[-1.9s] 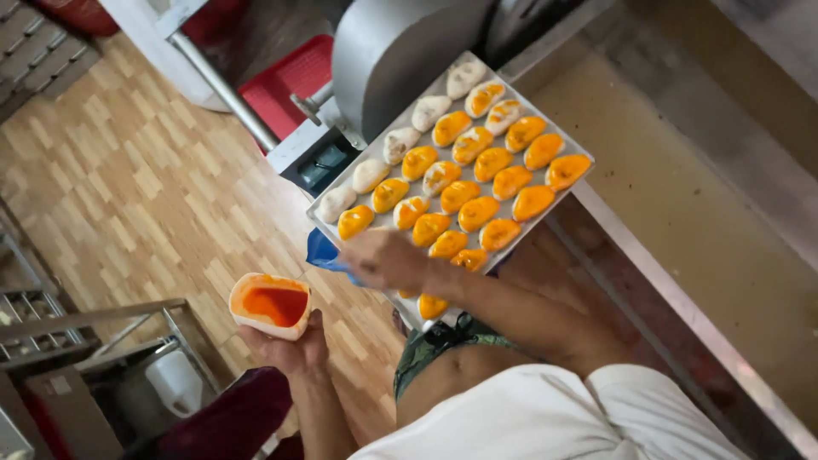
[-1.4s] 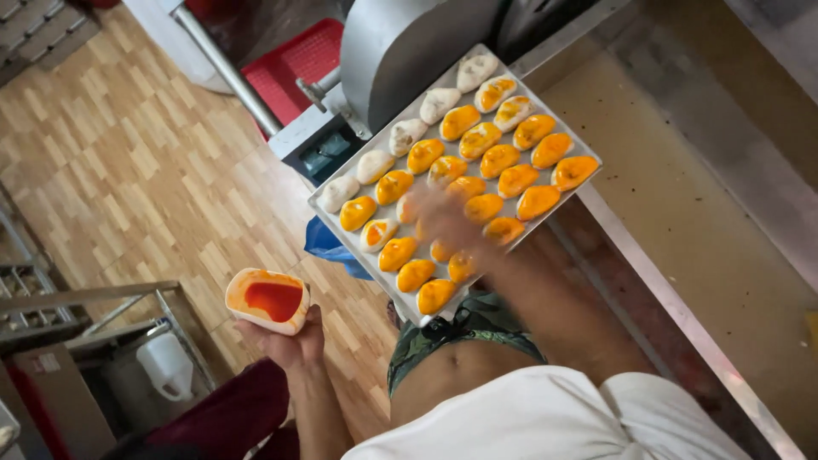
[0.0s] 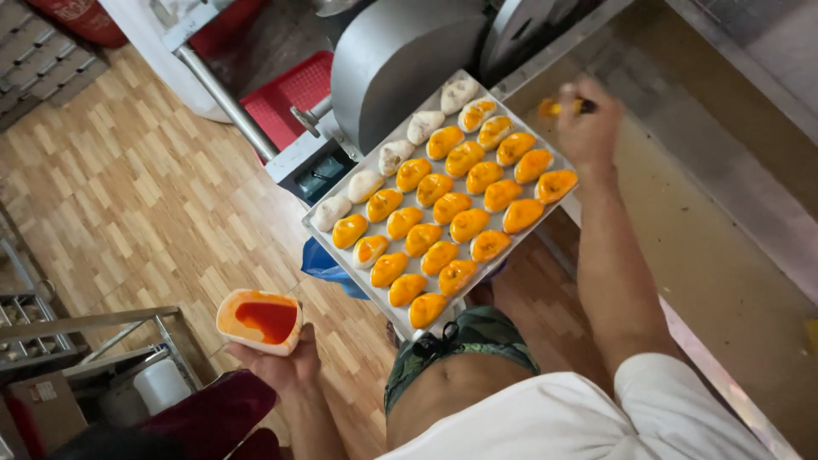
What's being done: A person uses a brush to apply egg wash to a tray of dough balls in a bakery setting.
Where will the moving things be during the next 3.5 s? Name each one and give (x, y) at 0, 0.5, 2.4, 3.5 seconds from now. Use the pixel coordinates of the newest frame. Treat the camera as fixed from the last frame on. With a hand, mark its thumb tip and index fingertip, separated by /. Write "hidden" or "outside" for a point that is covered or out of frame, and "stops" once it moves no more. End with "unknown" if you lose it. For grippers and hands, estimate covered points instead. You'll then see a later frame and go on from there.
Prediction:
white plastic egg wash tub: (259, 322) (255, 323) (241, 346) (236, 362)
yellow and black pastry brush: (567, 107) (558, 112) (488, 167) (333, 253)
left hand: (225, 349)/(250, 305) (224, 352)/(251, 301) (204, 371)/(234, 335) (196, 391)/(224, 353)
right hand: (563, 107)/(548, 102) (552, 101)/(549, 113) (474, 172)/(463, 175) (321, 248)/(335, 260)

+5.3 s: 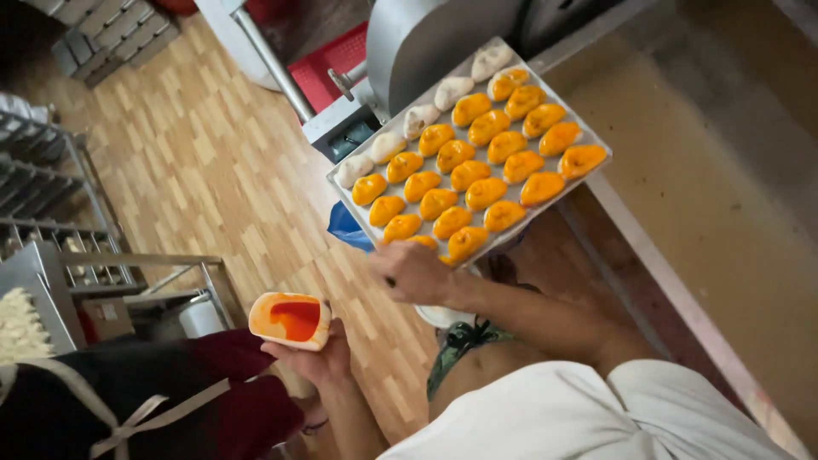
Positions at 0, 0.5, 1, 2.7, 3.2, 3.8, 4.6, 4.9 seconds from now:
white plastic egg wash tub: (289, 321) (280, 348) (271, 350) (292, 320) (289, 299) (263, 285) (254, 315) (264, 288)
yellow and black pastry brush: (390, 277) hidden hidden hidden hidden (377, 194) (452, 106) (352, 202)
left hand: (265, 355)/(287, 308) (250, 377)/(277, 332) (243, 380)/(270, 332) (269, 351)/(288, 299) (265, 329)/(298, 277) (233, 309)/(257, 270) (215, 335)/(242, 302) (233, 305)/(250, 283)
right hand: (384, 264)/(387, 266) (449, 224)/(448, 209) (573, 145)/(577, 157) (476, 140)/(475, 145) (381, 223)/(385, 221) (369, 196)/(368, 204) (436, 100)/(434, 108) (332, 193)/(345, 208)

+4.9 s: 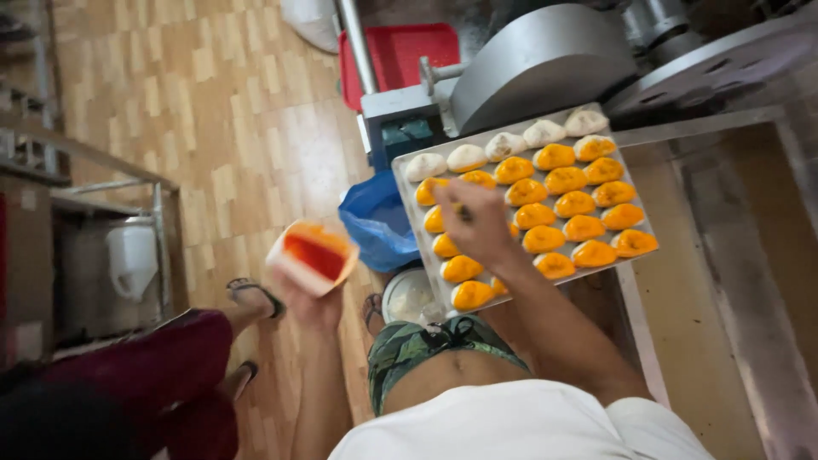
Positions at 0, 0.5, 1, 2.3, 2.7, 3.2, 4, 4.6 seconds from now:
white plastic egg wash tub: (312, 257) (379, 218) (401, 203) (361, 208) (339, 223) (335, 226) (334, 226) (309, 251)
yellow and black pastry brush: (458, 208) (446, 228) (493, 224) (508, 154) (561, 143) (587, 140) (618, 130) (616, 134)
left hand: (274, 265)/(298, 246) (326, 211)/(368, 198) (354, 190)/(396, 195) (305, 201)/(352, 192) (293, 219)/(335, 209) (295, 220)/(333, 215) (297, 230)/(329, 212) (272, 255)/(305, 238)
right hand: (440, 191)/(449, 211) (431, 214)/(442, 236) (485, 234)/(487, 225) (508, 149)/(512, 150) (557, 141)/(560, 140) (571, 147)/(577, 139) (617, 125)/(619, 134) (592, 144)/(602, 124)

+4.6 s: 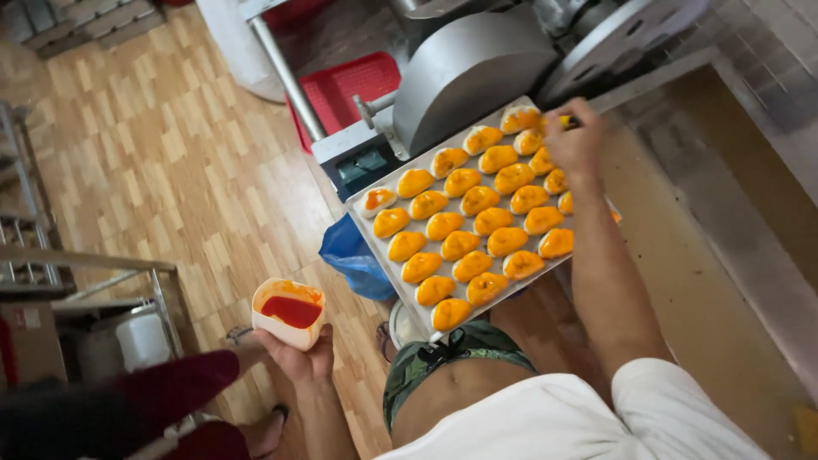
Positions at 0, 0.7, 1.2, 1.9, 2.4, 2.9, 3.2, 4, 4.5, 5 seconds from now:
white plastic egg wash tub: (288, 313) (271, 324) (252, 340) (265, 327) (270, 321) (281, 313) (281, 297) (277, 303) (280, 306) (281, 310)
yellow and black pastry brush: (553, 121) (471, 170) (473, 155) (352, 199) hidden hidden hidden (542, 72) (537, 70) (571, 74)
left hand: (252, 328)/(281, 302) (231, 346)/(263, 316) (211, 365)/(246, 331) (226, 350)/(255, 312) (235, 346)/(261, 306) (248, 336)/(271, 298) (249, 322)/(274, 283) (239, 332)/(270, 293) (251, 332)/(275, 292) (250, 332)/(276, 293)
right hand: (534, 136)/(537, 116) (497, 164)/(493, 161) (455, 154)/(458, 160) (349, 194)/(353, 199) (472, 138)/(470, 147) (530, 90)/(530, 93) (472, 118)/(472, 108) (542, 51)/(548, 41) (533, 65)/(532, 71) (571, 60)/(569, 70)

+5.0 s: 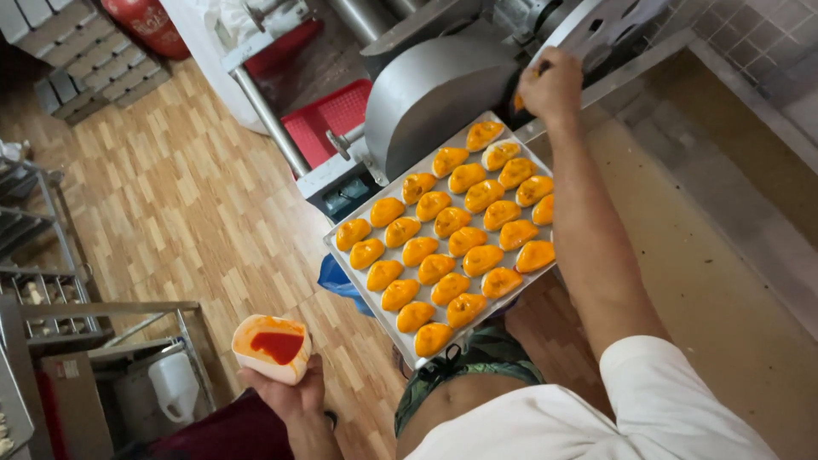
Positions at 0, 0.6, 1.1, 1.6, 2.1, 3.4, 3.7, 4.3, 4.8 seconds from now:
white plastic egg wash tub: (271, 349) (271, 347) (258, 357) (253, 349) (254, 339) (228, 220) (233, 217) (238, 191) (260, 181)
yellow and black pastry brush: (532, 84) (518, 106) (508, 122) (467, 149) (554, 162) (509, 104) (482, 122) (644, 252) (509, 158)
left hand: (240, 375)/(267, 332) (239, 374)/(265, 333) (224, 386)/(253, 341) (214, 371)/(249, 331) (213, 362)/(248, 323) (190, 216)/(234, 201) (196, 214)/(241, 201) (200, 185)/(250, 180) (263, 199)/(245, 162)
right hand: (530, 71)/(529, 81) (492, 114)/(494, 112) (514, 109)/(520, 118) (452, 161)/(459, 153) (551, 160)/(555, 160) (509, 109)/(504, 109) (479, 123)/(474, 123) (653, 242)/(646, 241) (511, 155)/(517, 157)

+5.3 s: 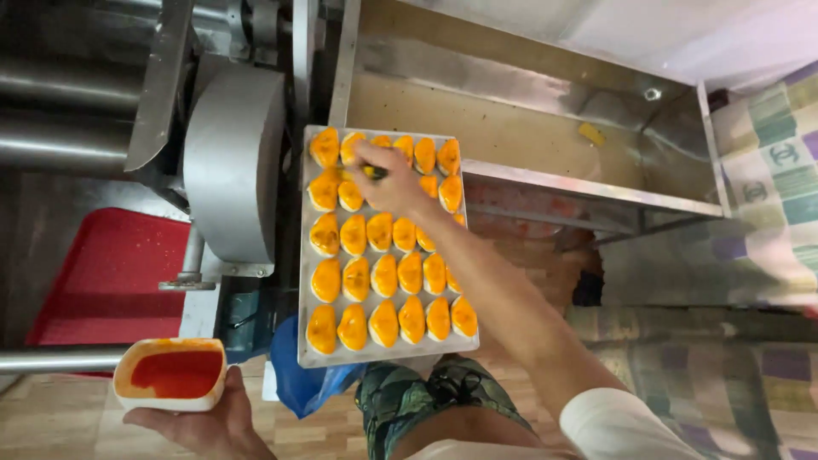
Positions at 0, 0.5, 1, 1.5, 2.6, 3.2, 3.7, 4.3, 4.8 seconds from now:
white plastic egg wash tub: (171, 374) (142, 434) (154, 423) (150, 430) outside (150, 458) (160, 444) (161, 446) (168, 453)
yellow and black pastry brush: (367, 170) (455, 126) (474, 118) (446, 125) (472, 167) (499, 183) (414, 196) (378, 222) (347, 255)
left hand: (127, 422)/(169, 353) outside/(127, 425) (136, 452)/(138, 413) outside/(141, 400) outside/(137, 438) outside/(139, 428) outside/(154, 415) outside/(152, 416) outside/(162, 422)
right hand: (371, 165)/(370, 173) (450, 132)/(462, 125) (478, 109)/(473, 114) (446, 121)/(442, 126) (474, 160)/(465, 156) (494, 182)/(489, 180) (410, 199)/(409, 185) (375, 223)/(373, 214) (351, 250)/(355, 253)

